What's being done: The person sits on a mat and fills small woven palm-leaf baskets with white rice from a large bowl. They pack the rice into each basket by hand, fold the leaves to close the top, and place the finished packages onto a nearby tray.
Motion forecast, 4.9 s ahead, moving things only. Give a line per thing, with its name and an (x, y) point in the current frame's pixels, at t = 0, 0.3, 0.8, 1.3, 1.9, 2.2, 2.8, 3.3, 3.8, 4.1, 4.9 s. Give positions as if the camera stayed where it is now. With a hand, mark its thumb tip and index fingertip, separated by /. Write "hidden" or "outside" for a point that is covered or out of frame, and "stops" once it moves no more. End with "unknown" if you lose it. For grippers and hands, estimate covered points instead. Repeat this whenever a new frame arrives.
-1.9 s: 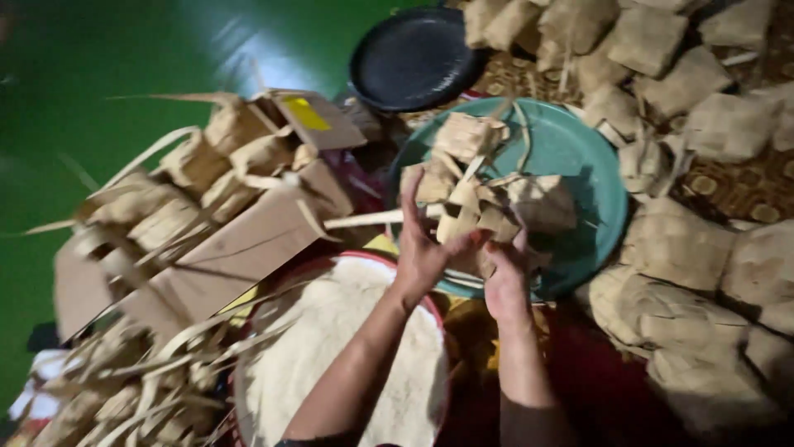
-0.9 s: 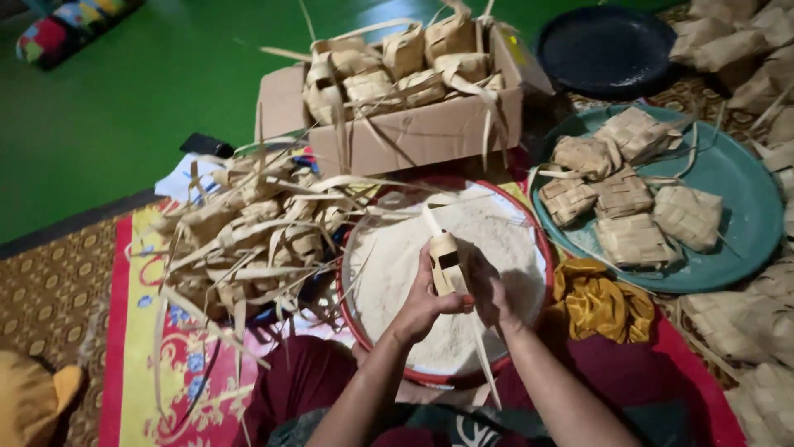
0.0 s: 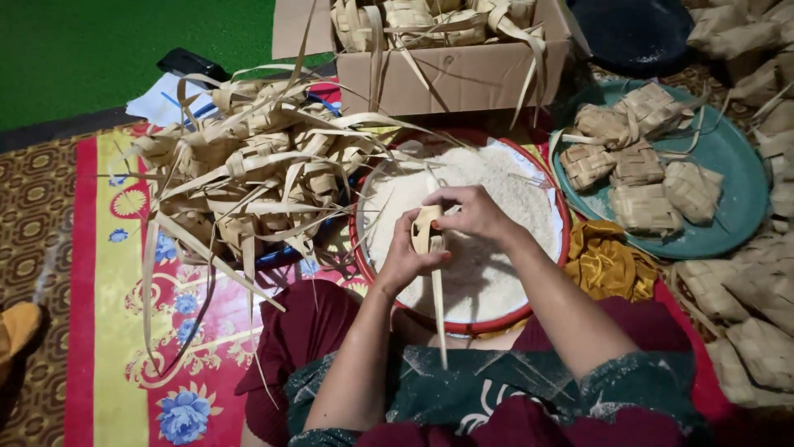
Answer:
woven palm-leaf basket: (429, 232) (438, 227) (356, 209) (363, 218) (356, 214) (398, 228) (431, 247) (431, 252) stops
left hand: (445, 254)/(419, 210) (452, 257)/(442, 205) (364, 217)/(332, 177) (373, 230)/(351, 188) (371, 227)/(350, 186) (406, 240)/(398, 195) (450, 253)/(441, 221) (448, 269)/(434, 223) (441, 261)/(426, 227) stops
right hand: (433, 222)/(424, 203) (438, 218)/(435, 188) (379, 258)/(385, 247) (425, 250)/(424, 243) (391, 207)/(387, 204) (429, 230)/(422, 221) (466, 232)/(473, 227) (430, 255)/(435, 238) (427, 290)/(425, 284) (471, 244)/(477, 232) (490, 181)/(479, 198)

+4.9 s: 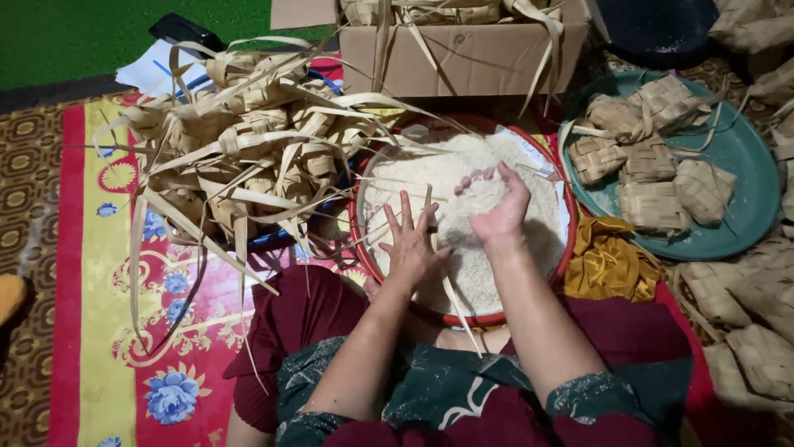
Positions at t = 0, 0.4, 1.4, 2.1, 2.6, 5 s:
right hand: (506, 165)/(493, 182) (505, 162)/(484, 177) (515, 159)/(499, 174) (478, 210)/(497, 225) (507, 177)/(494, 183) unknown

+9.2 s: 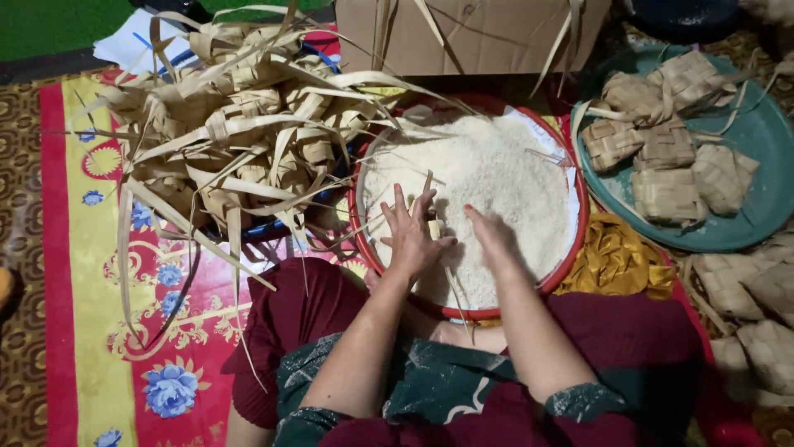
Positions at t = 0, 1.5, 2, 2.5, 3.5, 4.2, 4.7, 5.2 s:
right hand: (467, 203)/(475, 216) (499, 156)/(484, 164) (508, 141)/(483, 155) (489, 192)/(474, 192) (466, 208)/(466, 212) (449, 172)/(452, 181) (467, 204)/(470, 205) (470, 145)/(468, 171)

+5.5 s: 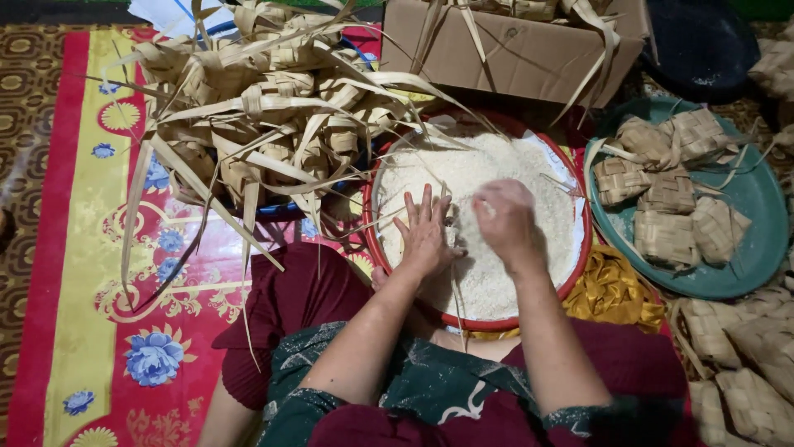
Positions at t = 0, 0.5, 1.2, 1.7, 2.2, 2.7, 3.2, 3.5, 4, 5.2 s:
left hand: (462, 258)/(448, 202) (462, 259)/(446, 204) (464, 259)/(446, 203) (461, 261)/(445, 204) (461, 260)/(445, 202) (459, 271)/(451, 205) (473, 252)/(458, 212) (453, 220)/(455, 215) (463, 230)/(455, 202) (452, 243)/(454, 211)
right hand: (475, 205)/(480, 201) (490, 210)/(477, 205) (489, 227)/(505, 217) (499, 218)/(484, 213) (519, 165)/(505, 184) (445, 236)/(467, 197) (555, 220)/(561, 214) (464, 232)/(470, 223) (450, 266)/(454, 267) (541, 243)/(529, 238)

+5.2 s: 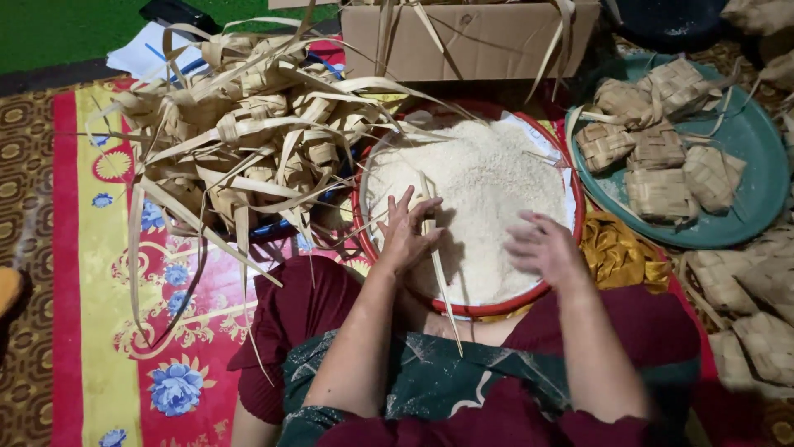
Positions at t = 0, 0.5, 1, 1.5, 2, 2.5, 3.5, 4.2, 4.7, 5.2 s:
right hand: (530, 218)/(520, 215) (503, 200)/(483, 196) (499, 153)/(485, 160) (510, 168)/(503, 180) (491, 189)/(473, 186) (490, 145)/(482, 162) (491, 157)/(475, 163) (543, 174)/(537, 191) (490, 182)/(471, 182) (485, 150)/(479, 169)

